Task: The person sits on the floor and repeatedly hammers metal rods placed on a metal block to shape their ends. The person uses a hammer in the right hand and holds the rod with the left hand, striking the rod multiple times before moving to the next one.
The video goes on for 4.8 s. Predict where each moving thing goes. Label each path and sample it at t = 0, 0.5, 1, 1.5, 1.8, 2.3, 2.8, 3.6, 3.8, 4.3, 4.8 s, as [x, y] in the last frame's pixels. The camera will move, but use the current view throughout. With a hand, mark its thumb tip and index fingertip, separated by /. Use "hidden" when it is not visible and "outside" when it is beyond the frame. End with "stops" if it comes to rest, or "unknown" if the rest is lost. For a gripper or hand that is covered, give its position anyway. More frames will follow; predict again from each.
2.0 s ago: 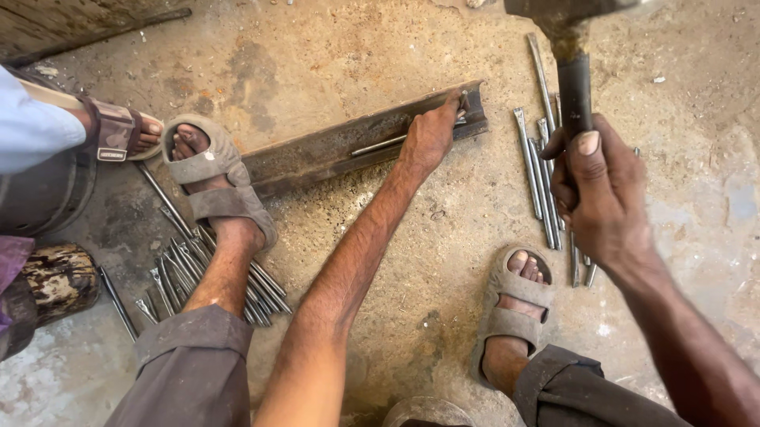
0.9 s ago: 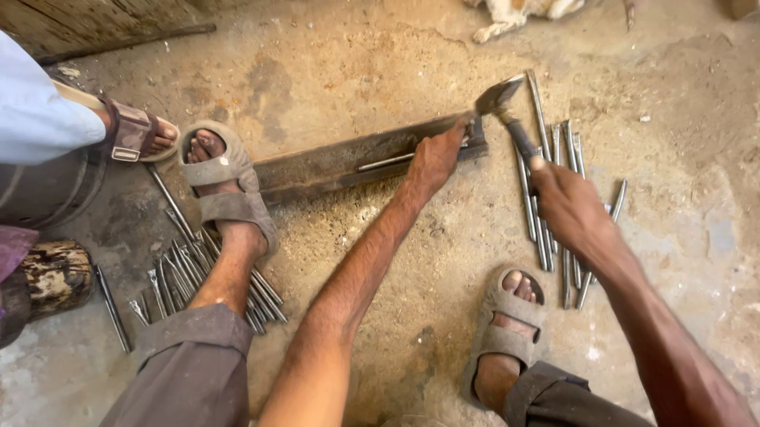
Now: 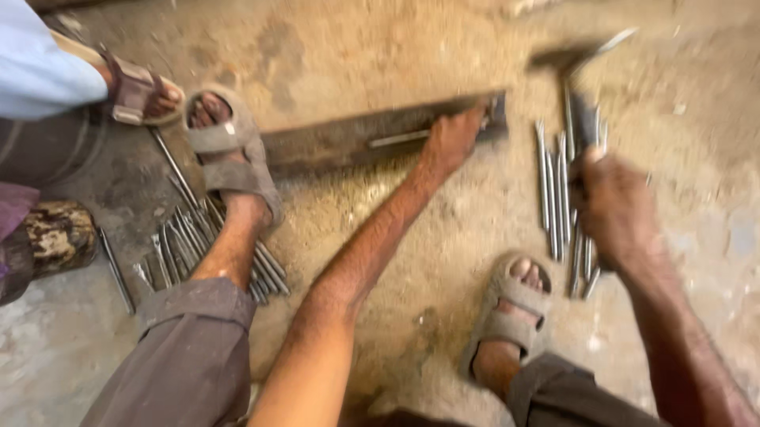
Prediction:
hammer with black handle: [581, 113] [603, 85] [577, 187] [508, 287] [515, 290] [535, 297] [539, 314] [590, 195] [585, 193] [564, 195] [601, 203]
short thin metal punch: [487, 111] [492, 108] [473, 115] [443, 127] [451, 124] hidden hidden hidden hidden hidden [437, 167]
steel rod with flattened end: [424, 134] [425, 135] [423, 132] [434, 135] [438, 142] [431, 115] hidden hidden hidden hidden hidden
steel rod with flattened end: [543, 176] [543, 176] [543, 176] [543, 176] [543, 176] [543, 176] [543, 176] [543, 176] [539, 169] [537, 171] [540, 148]
left hand: [466, 119]/[483, 91] [466, 119]/[486, 89] [468, 115]/[469, 103] [441, 149]/[430, 121] [441, 151]/[437, 115] [403, 133]/[410, 118] [379, 154]/[384, 140] [259, 146]/[254, 128] [312, 138]/[308, 109] [412, 230]/[414, 212] [442, 195]/[415, 188]
right hand: [592, 152]/[570, 190] [612, 140]/[580, 174] [591, 218]/[566, 247] [527, 322]/[529, 301] [532, 319]/[532, 304] [551, 325]/[547, 311] [539, 338]/[545, 337] [569, 226]/[610, 219] [569, 227]/[604, 215] [564, 222]/[591, 213] [561, 223]/[562, 227]

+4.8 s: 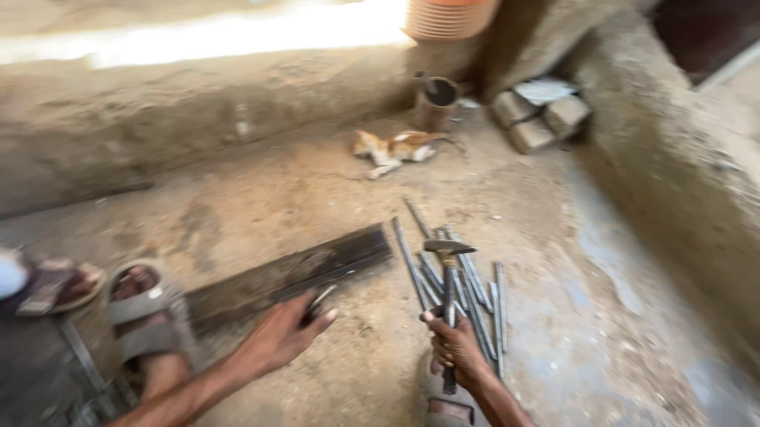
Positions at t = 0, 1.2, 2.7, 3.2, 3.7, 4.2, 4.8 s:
hammer with black handle: [449, 297] [426, 353] [425, 350] stops
short thin metal punch: [322, 297] hidden [328, 264] [326, 263] [328, 263] [327, 263] [354, 245]
steel rod with flattened end: [411, 268] [329, 274] stops
left hand: [329, 317]/[310, 317] [322, 277]/[327, 264] [331, 268]/[322, 258] [332, 269]/[319, 261] [334, 269]/[320, 262] [331, 270]/[318, 262] [352, 245]/[352, 239]
right hand: [428, 318]/[433, 322] [419, 377]/[427, 382] [420, 375]/[430, 383] [419, 375]/[429, 383] [420, 373]/[428, 382] [420, 376]/[429, 383] [423, 373]/[432, 371]

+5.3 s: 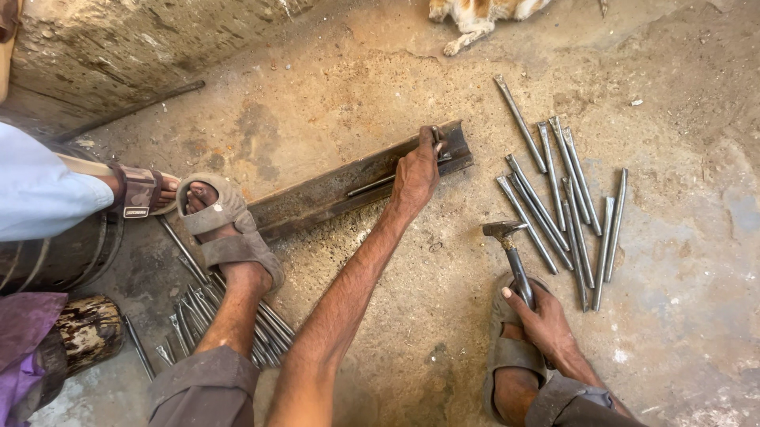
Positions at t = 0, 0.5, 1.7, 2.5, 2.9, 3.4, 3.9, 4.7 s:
hammer with black handle: [515, 263] [515, 264] [479, 128] [456, 158] [591, 178] outside outside [750, 157]
short thin metal punch: [437, 139] [438, 146] [451, 140] [628, 156] outside outside outside [722, 198]
left hand: [434, 149]/[422, 121] [434, 150]/[427, 128] [429, 152]/[423, 125] [431, 151]/[434, 140] [438, 148]/[439, 136] [484, 173]/[487, 164] [515, 241]/[514, 220] [549, 227]/[556, 206]
right hand: [508, 294]/[518, 293] [508, 294]/[516, 299] [508, 169]/[493, 186] [478, 179]/[477, 203] [611, 205]/[576, 232] outside outside [719, 201]/[723, 196]

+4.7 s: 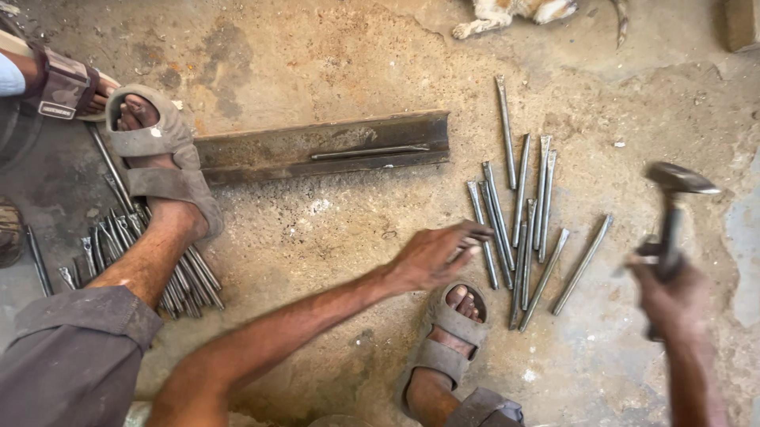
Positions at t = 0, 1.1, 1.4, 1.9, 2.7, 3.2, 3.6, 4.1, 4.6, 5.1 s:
hammer with black handle: [671, 231] [488, 238] [474, 233] [457, 224] [430, 115] [449, 76] [459, 61] [415, 126] [443, 95] [437, 109]
short thin metal punch: [635, 263] [412, 118] [411, 117] [408, 117] [402, 118] [404, 120] [404, 122] [402, 120] [395, 127] [400, 122]
left hand: [471, 251]/[485, 231] [405, 134]/[408, 124] [402, 135]/[407, 128] [399, 133]/[406, 123] [385, 129]/[397, 113] [385, 127]/[395, 105] [386, 130]/[395, 102] [381, 132]/[391, 104] [379, 129]/[389, 103] [377, 135]/[391, 104]
right hand: [631, 265]/[637, 261] [461, 265]/[468, 268] [446, 258]/[457, 264] [436, 249]/[449, 256] [450, 121]/[433, 154] [465, 118]/[446, 151] [460, 93]/[444, 140] [434, 149]/[436, 193] [457, 125]/[436, 173] [456, 144]/[442, 191]

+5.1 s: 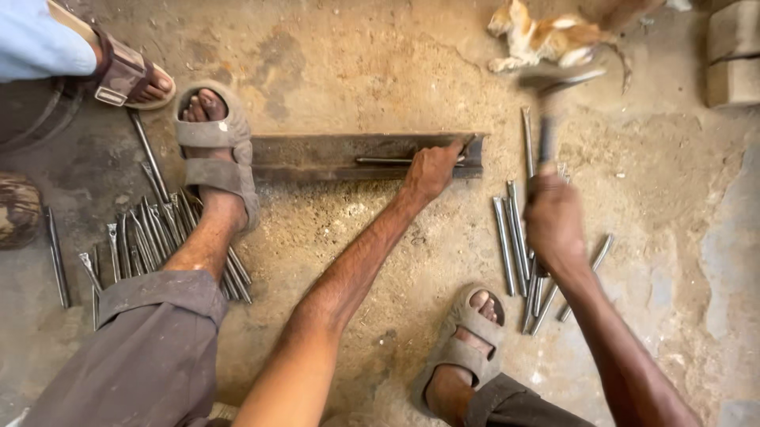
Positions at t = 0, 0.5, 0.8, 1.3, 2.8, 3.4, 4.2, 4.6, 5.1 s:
hammer with black handle: [546, 140] [522, 274] [478, 325] [476, 324] [551, 290] [537, 282] [500, 244] [487, 231] [489, 260]
short thin metal punch: [467, 145] [432, 141] [425, 147] [420, 147] hidden hidden [450, 175] [444, 204] [435, 174]
steel rod with flattened end: [515, 246] [515, 246] [515, 246] [515, 246] [515, 246] [507, 249] [465, 210] [454, 217] [442, 175]
left hand: [447, 153]/[463, 129] [426, 157]/[420, 151] [415, 172]/[409, 146] [412, 168]/[406, 146] unknown
right hand: [562, 168]/[539, 204] [534, 292]/[518, 317] [490, 341]/[479, 347] [485, 340]/[467, 348] [521, 310]/[553, 304] [521, 298]/[538, 294] [477, 263]/[471, 266] [456, 253]/[464, 258] [466, 281]/[470, 287]

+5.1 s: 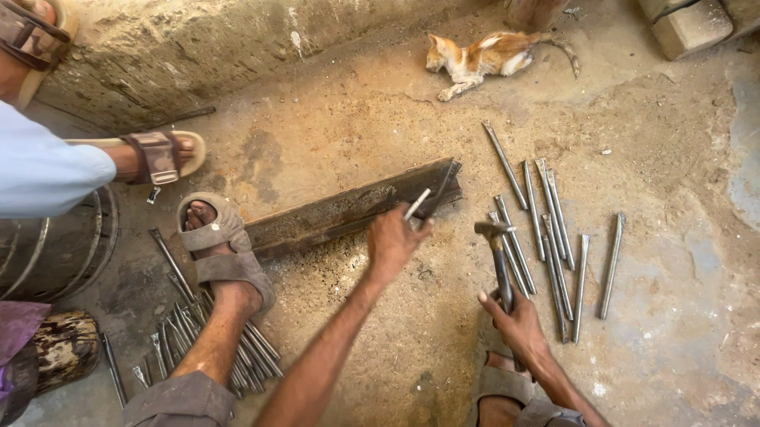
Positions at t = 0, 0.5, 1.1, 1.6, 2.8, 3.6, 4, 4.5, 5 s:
hammer with black handle: [501, 273] [493, 298] [496, 292] [496, 293] [497, 294] [493, 269] [502, 147] [477, 168] [485, 160]
short thin metal punch: [417, 204] hidden hidden hidden [440, 179] [441, 169] [447, 172] [447, 171] hidden
steel rod with flattened end: [435, 202] [405, 200] stops
left hand: [427, 224]/[415, 218] [395, 204]/[391, 200] [391, 205]/[398, 194] [398, 204]/[399, 196] [435, 187]/[428, 163] [432, 181]/[431, 158] [430, 183]/[439, 156] stops
right hand: [483, 300]/[492, 305] [484, 324]/[496, 327] [486, 321]/[496, 321] [484, 321]/[495, 323] [485, 319]/[497, 323] [507, 290]/[499, 297] [513, 181]/[502, 199] [495, 183]/[493, 206] [498, 178]/[494, 210]

